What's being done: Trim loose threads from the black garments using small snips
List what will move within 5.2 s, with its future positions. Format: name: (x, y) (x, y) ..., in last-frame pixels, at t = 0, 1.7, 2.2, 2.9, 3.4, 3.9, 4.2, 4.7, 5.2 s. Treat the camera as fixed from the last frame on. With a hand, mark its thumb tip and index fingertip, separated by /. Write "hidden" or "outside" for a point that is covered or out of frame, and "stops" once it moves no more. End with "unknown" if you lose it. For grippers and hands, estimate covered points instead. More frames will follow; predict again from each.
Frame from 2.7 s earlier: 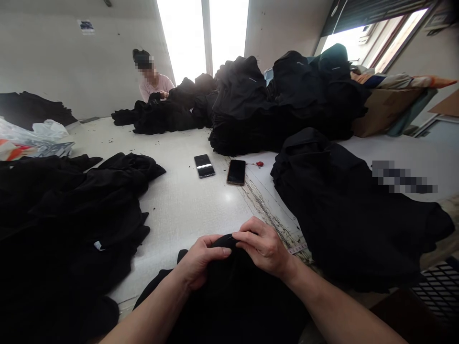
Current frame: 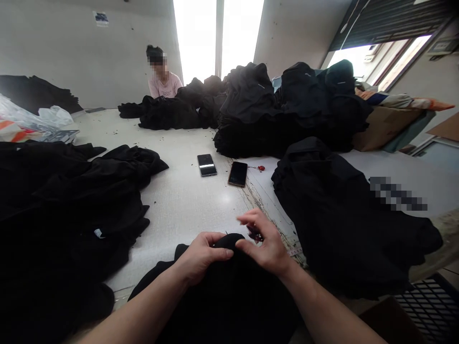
small red-handled thread snips: (255, 233) (334, 318) outside outside outside (227, 250) (219, 240) stops
black garment with white logo: (222, 290) (203, 326) outside (416, 210) (299, 176) stops
left hand: (235, 254)/(237, 248) outside unknown
right hand: (239, 238)/(236, 225) (336, 313)/(327, 317) outside outside outside/(458, 200) (223, 260)/(221, 259) (203, 238)/(203, 245) (210, 231)/(207, 241) (210, 237)/(207, 243)

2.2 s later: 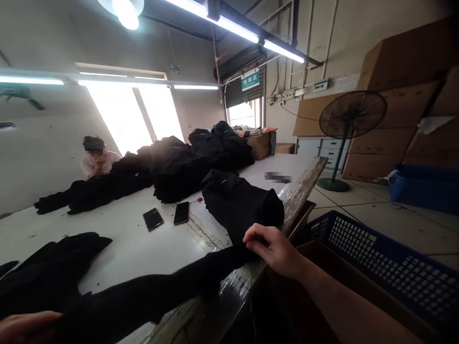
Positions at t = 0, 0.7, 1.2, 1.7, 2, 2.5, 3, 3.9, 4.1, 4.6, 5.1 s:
small red-handled thread snips: (257, 214) (289, 163) (274, 177) (169, 279) (163, 276) (163, 271) (163, 273) (162, 271) (163, 273) (164, 270) (178, 248)
black garment with white logo: (158, 294) (238, 193) (196, 200) stops
right hand: (245, 243)/(243, 246) (275, 166)/(276, 168) (268, 179)/(269, 178) (167, 288)/(164, 289) (147, 282)/(151, 290) (152, 272)/(153, 283) (151, 276)/(153, 285) (151, 277)/(154, 286) (151, 278)/(154, 286) (151, 280)/(158, 286) (169, 246)/(171, 255)

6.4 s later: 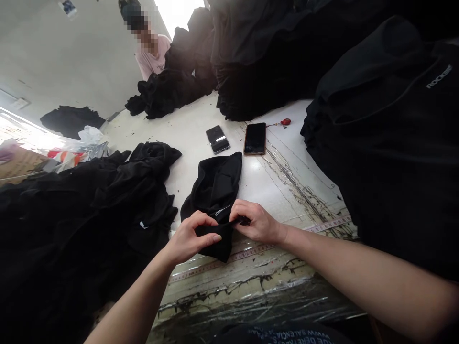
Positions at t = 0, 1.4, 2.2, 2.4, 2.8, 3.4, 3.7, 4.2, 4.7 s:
left hand: (219, 235)/(215, 229) (219, 223)/(219, 232) (223, 217)/(214, 232) (223, 218)/(215, 231) (220, 223)/(217, 232) (222, 224)/(220, 231) (221, 224)/(221, 230) (221, 224)/(222, 230) (214, 227)/(216, 231)

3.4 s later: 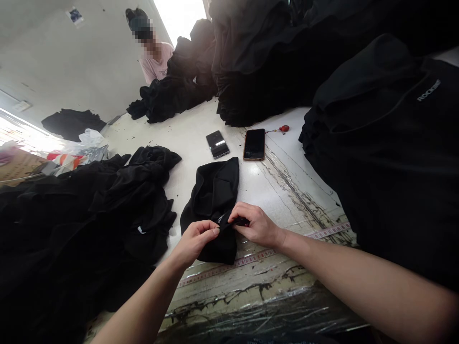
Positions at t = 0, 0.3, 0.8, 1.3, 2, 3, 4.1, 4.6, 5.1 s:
small red-handled thread snips: (242, 222) (243, 221) (242, 220) (241, 223) (244, 224) (245, 215) (246, 206) stops
left hand: (222, 229)/(219, 237) (220, 230)/(221, 236) (221, 230)/(221, 236) (213, 233)/(216, 237) (215, 237)/(219, 244) (217, 227)/(220, 230) (219, 224)/(222, 228) stops
right hand: (235, 224)/(231, 225) (235, 223)/(231, 225) (235, 222)/(232, 224) (234, 225)/(232, 225) (244, 227)/(244, 227) (234, 220)/(238, 218) (233, 215)/(239, 212) stops

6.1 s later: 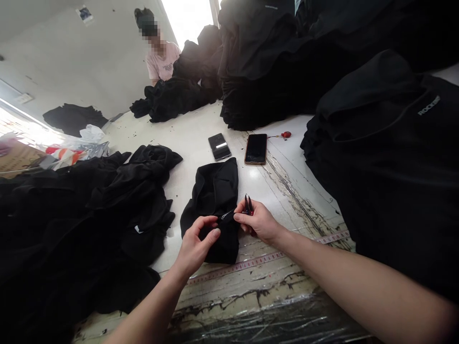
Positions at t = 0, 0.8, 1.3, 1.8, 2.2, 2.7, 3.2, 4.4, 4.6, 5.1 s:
small red-handled thread snips: (248, 208) (254, 210) (253, 210) (251, 211) (248, 213) (291, 225) (303, 278) outside outside outside
black garment with white logo: (212, 207) (204, 242) (114, 73) hidden hidden hidden hidden hidden hidden hidden
black garment with white tag: hidden (104, 177) (104, 177) (137, 186) (123, 209) (230, 296) (238, 292) (223, 330) stops
left hand: (218, 228)/(217, 220) (190, 182)/(190, 186) (94, 83)/(46, 57) (157, 187)/(142, 180) (112, 194)/(119, 202) outside (201, 298)/(207, 283) (234, 304)/(238, 312) (230, 313)/(239, 313) (235, 327)/(245, 315)
right hand: (233, 215)/(239, 213) (240, 196)/(243, 208) (237, 200)/(242, 210) (235, 203)/(240, 212) (232, 214)/(239, 217) (269, 229)/(277, 228) (291, 282)/(293, 279) outside outside outside

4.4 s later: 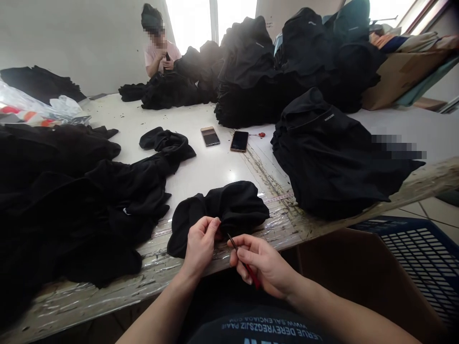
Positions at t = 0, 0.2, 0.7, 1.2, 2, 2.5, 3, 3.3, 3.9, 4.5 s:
small red-handled thread snips: (242, 256) (238, 260) (239, 253) (269, 214) (242, 224) hidden hidden hidden hidden (265, 162)
black garment with white tag: (219, 212) (219, 212) (219, 212) (219, 212) (221, 217) (218, 224) (217, 227) (216, 228) (217, 230) (226, 227)
left hand: (220, 218)/(221, 229) (218, 220)/(222, 227) (220, 228)/(226, 228) (179, 216)/(182, 210) (214, 213)/(213, 215) (220, 224)/(220, 223) (223, 229)/(223, 223) (222, 229)/(222, 223) (224, 234)/(224, 224) (219, 235)/(223, 227)
right hand: (234, 250)/(230, 247) (231, 247)/(225, 249) (233, 239)/(227, 241) (269, 213)/(259, 200) (244, 224)/(237, 224) (231, 223)/(224, 216) (231, 219)/(226, 220) (234, 216)/(229, 214) (236, 210)/(231, 211) (260, 167)/(261, 161)

